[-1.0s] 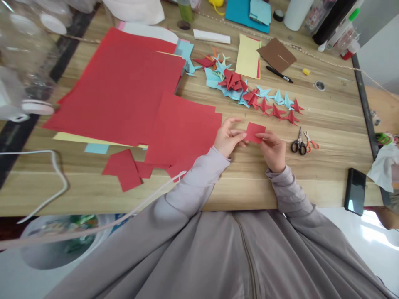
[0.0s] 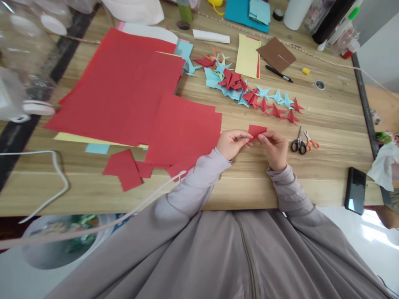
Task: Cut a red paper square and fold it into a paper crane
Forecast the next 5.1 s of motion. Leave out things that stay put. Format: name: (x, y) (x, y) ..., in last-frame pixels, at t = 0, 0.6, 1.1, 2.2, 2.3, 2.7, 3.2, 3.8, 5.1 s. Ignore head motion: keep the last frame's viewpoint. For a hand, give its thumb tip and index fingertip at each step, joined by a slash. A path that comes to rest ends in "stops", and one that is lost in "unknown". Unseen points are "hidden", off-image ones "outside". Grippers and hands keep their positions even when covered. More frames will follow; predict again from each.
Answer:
small red paper square: (257, 132) (254, 126) (251, 129) (250, 128) (249, 128) (251, 130) (252, 131) (250, 131) (252, 127)
left hand: (253, 138)/(252, 138) (255, 134)/(245, 132) (254, 137)/(242, 136) (251, 137)/(242, 134) (250, 137)/(241, 134) (251, 138)/(242, 134) (253, 139)/(244, 136) (253, 137)/(241, 133) (250, 131)/(242, 133)
right hand: (258, 135)/(258, 137) (257, 125)/(260, 128) (254, 126)/(257, 130) (258, 126)/(257, 131) (257, 127)/(255, 131) (253, 127)/(256, 133) (255, 125)/(262, 131) (256, 125)/(261, 130) (253, 129)/(260, 127)

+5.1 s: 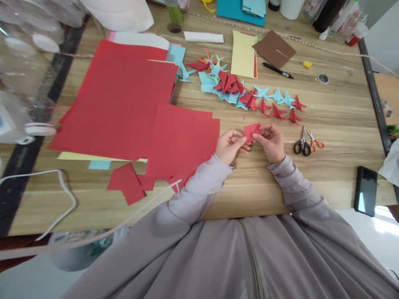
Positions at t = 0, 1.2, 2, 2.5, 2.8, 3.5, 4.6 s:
left hand: (250, 137)/(242, 137) (256, 140)/(251, 147) (254, 143)/(250, 146) (254, 144)/(250, 147) (255, 145)/(249, 149) (257, 145)/(251, 150) (252, 138)/(248, 152)
right hand: (252, 135)/(260, 130) (250, 139)/(256, 133) (253, 134)/(258, 130) (247, 139)/(250, 145) (249, 138)/(252, 147) (254, 133)/(258, 151) (258, 130)/(260, 148)

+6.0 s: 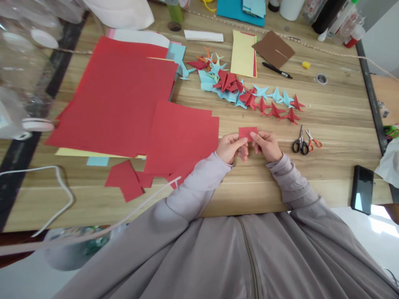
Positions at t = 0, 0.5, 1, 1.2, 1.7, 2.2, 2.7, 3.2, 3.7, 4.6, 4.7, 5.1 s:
small red paper square: (248, 134) (248, 137) (249, 136) (250, 137) (250, 136) (253, 135) (250, 141) (251, 142) (250, 142) (248, 141) (246, 142) (245, 143)
left hand: (252, 138)/(247, 144) (255, 143)/(247, 151) (256, 143)/(247, 152) (259, 145)/(253, 152) (256, 142)/(248, 152) (249, 134)/(243, 143) (244, 131)/(238, 143) (251, 137)/(245, 135) (246, 133)/(244, 137) stops
right hand: (252, 132)/(253, 146) (247, 140)/(252, 150) (249, 139)/(250, 150) (249, 141)/(253, 150) (250, 139)/(257, 150) (252, 138)/(255, 149) (244, 147)/(246, 149) (252, 141)/(254, 138) (252, 142)/(250, 136) (253, 142)/(250, 135) (253, 144)/(247, 139) (251, 145)/(247, 137)

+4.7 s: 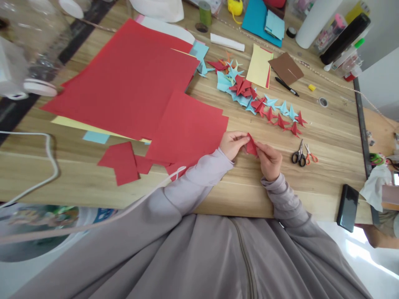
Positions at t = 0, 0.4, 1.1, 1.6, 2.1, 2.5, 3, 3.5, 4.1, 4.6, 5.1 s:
small red paper square: (251, 145) (250, 146) (250, 148) (249, 149) (249, 150) (249, 150) (250, 150) (250, 151) (252, 150) (257, 150) (260, 153)
left hand: (254, 138)/(251, 140) (255, 137)/(252, 139) (256, 139)/(254, 141) (258, 141)/(255, 142) (257, 140)/(254, 144) (257, 138)/(252, 146) (261, 145)/(254, 144) (259, 143)/(254, 143) (256, 137)/(253, 143) (261, 148)/(258, 149) (261, 149)/(257, 151)
right hand: (258, 149)/(253, 143) (257, 150)/(253, 141) (253, 147)/(250, 149) (253, 147)/(250, 149) (253, 148)/(251, 150) (252, 149)/(251, 152) (252, 149)/(252, 151) (253, 150)/(252, 154) (256, 147)/(255, 151) (260, 147)/(259, 148) (262, 145)/(262, 154)

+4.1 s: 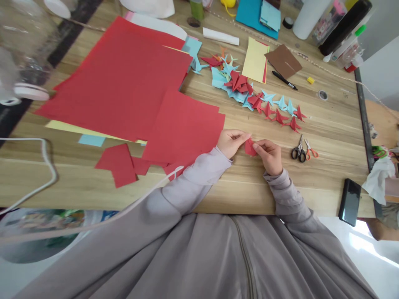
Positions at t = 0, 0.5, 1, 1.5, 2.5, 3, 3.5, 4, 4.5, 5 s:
small red paper square: (250, 147) (255, 147) (258, 149) (259, 148) (261, 149) (259, 143) stops
left hand: (253, 134)/(251, 140) (259, 145)/(256, 146) (259, 146)/(255, 148) (259, 146)/(256, 149) (258, 147)/(251, 152) (258, 145)/(254, 144) (257, 142)/(255, 142) (257, 145)/(250, 148) (256, 142)/(254, 141) (257, 143)/(252, 145)
right hand: (253, 144)/(253, 148) (258, 143)/(257, 145) (260, 141)/(261, 151) (261, 139)/(260, 146) (262, 138)/(259, 147) (263, 139)/(260, 143) (257, 144)/(257, 143) (255, 146)/(256, 148) (258, 144)/(259, 143) (257, 145)/(259, 146)

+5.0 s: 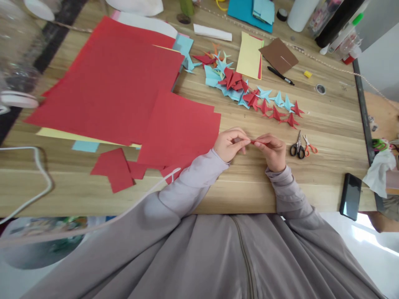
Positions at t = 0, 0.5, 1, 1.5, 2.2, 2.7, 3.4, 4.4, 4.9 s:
right hand: (254, 144)/(256, 144) (253, 144)/(253, 145) (252, 145)/(253, 146) (256, 140)/(256, 143) (259, 137)/(254, 139) (255, 142)/(255, 145) (267, 133)/(263, 133) (254, 140)/(255, 134) (255, 142)/(255, 140)

